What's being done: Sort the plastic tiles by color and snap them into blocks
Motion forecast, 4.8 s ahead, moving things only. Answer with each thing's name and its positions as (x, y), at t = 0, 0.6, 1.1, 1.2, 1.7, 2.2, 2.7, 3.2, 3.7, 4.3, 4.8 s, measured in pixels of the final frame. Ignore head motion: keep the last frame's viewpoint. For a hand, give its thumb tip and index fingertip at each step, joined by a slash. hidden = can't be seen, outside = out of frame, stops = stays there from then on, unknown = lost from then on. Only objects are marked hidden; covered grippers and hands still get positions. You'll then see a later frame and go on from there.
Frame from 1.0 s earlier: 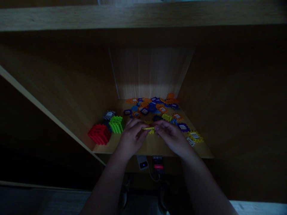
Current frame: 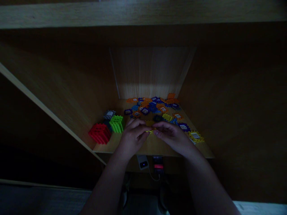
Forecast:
yellow plastic tile: (167, 117) (167, 117) (167, 117) (167, 117) (167, 117) (167, 117) (166, 115) (162, 118) (159, 125) (158, 122) (151, 128)
left hand: (149, 130)/(152, 129) (149, 132)/(146, 117) (148, 130)/(146, 118) (149, 130)/(147, 118) (148, 131)/(147, 118) (150, 131)/(146, 119) (150, 130)/(147, 118) (148, 127)/(147, 117) (147, 126)/(148, 119) (149, 128)/(150, 117) (148, 128)/(151, 127)
right hand: (154, 131)/(152, 129) (156, 127)/(154, 122) (155, 128)/(153, 122) (155, 128)/(153, 122) (154, 129)/(152, 123) (167, 122)/(165, 119) (166, 125)/(164, 122) (167, 120)/(164, 117) (159, 127)/(162, 122) (161, 126)/(159, 124) (156, 129)/(155, 129)

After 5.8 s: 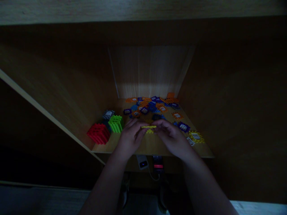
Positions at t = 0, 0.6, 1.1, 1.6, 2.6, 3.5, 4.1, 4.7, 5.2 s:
yellow plastic tile: (149, 127) (155, 127) (153, 126) (150, 128) (151, 121) (149, 123) (149, 123) hidden hidden
left hand: (147, 128)/(149, 127) (150, 131)/(153, 126) (146, 127)/(150, 124) (148, 130)/(149, 128) (150, 131)/(147, 121) (148, 130)/(144, 117) stops
right hand: (155, 128)/(152, 127) (159, 122)/(159, 120) (160, 122)/(157, 125) (156, 121)/(154, 126) (155, 126)/(156, 121) (152, 127)/(152, 120) (152, 130)/(152, 119) stops

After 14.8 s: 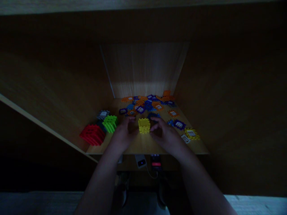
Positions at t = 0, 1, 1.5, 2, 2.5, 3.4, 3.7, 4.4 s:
left hand: (138, 129)/(136, 119) (142, 133)/(140, 119) (142, 133)/(140, 119) (143, 134)/(140, 119) (142, 134)/(140, 119) (139, 133)/(140, 120) stops

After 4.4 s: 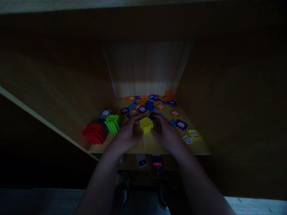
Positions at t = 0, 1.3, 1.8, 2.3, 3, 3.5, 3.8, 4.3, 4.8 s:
yellow plastic tile: hidden hidden hidden hidden (146, 90) (153, 95) (154, 94) (141, 89) (138, 120)
left hand: (140, 134)/(141, 118) (137, 130)/(140, 120) (137, 130)/(141, 121) (137, 130)/(141, 121) (137, 129)/(140, 120) (137, 129)/(140, 120) (137, 128)/(140, 120) (132, 124)/(135, 117) (132, 123)/(135, 118)
right hand: (153, 129)/(153, 116) (148, 101)/(147, 98) unknown

